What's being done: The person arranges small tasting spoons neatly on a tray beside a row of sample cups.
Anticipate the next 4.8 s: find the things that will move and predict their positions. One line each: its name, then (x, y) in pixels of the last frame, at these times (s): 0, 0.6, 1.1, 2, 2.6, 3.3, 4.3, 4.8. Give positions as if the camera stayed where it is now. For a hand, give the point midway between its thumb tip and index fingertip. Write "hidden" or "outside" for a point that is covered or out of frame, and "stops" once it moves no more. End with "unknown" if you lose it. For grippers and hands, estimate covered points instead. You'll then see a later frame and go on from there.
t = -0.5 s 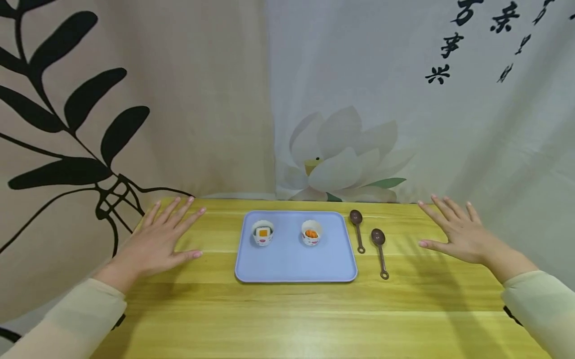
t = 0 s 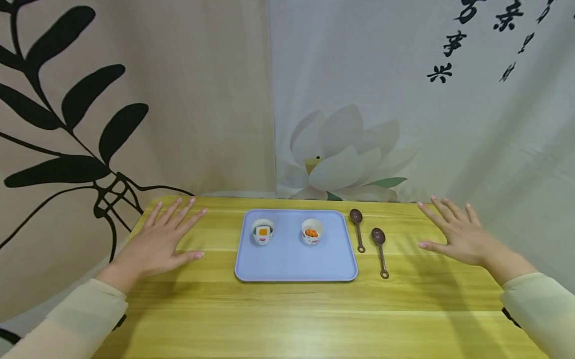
left hand: (199, 231) (204, 238) (212, 244) (229, 254) (238, 256) (242, 258) stops
right hand: (415, 222) (410, 229) (404, 234) (381, 244) (365, 249) (351, 254) (341, 259) unknown

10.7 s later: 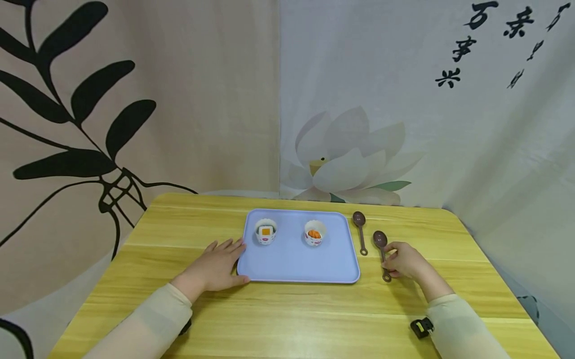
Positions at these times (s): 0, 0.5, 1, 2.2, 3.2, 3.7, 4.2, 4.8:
brown tasting spoon: (383, 256) (382, 256) (385, 256) (382, 253) (372, 249) (361, 246) (351, 244) (338, 242)
right hand: (378, 258) (377, 259) (378, 258) (376, 254) (365, 250) (355, 248) (345, 246) (333, 245)

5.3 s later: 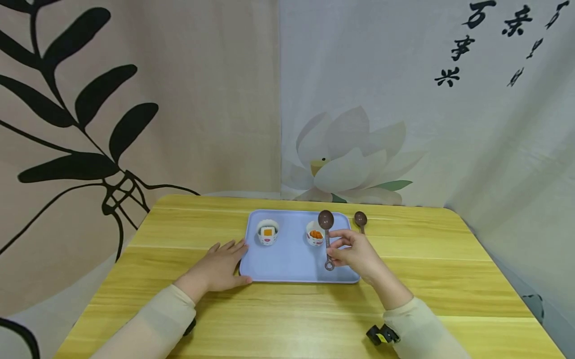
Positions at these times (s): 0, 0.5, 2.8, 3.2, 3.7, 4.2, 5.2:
brown tasting spoon: (328, 240) (319, 240) (291, 245) stops
right hand: (322, 242) (313, 242) (286, 248) stops

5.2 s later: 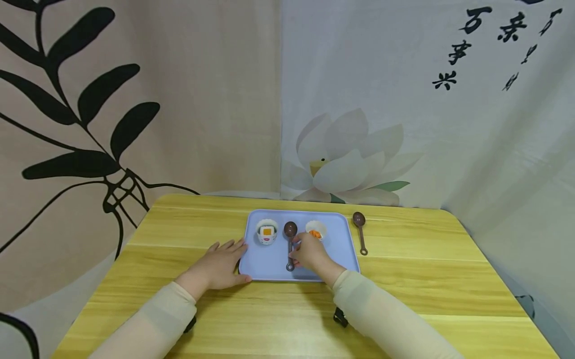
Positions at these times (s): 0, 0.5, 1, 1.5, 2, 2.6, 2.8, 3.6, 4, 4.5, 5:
right hand: (286, 250) (287, 250) (291, 250) (296, 248) (304, 246) (318, 244) (321, 242) (336, 231) (343, 229) (351, 227) (354, 225)

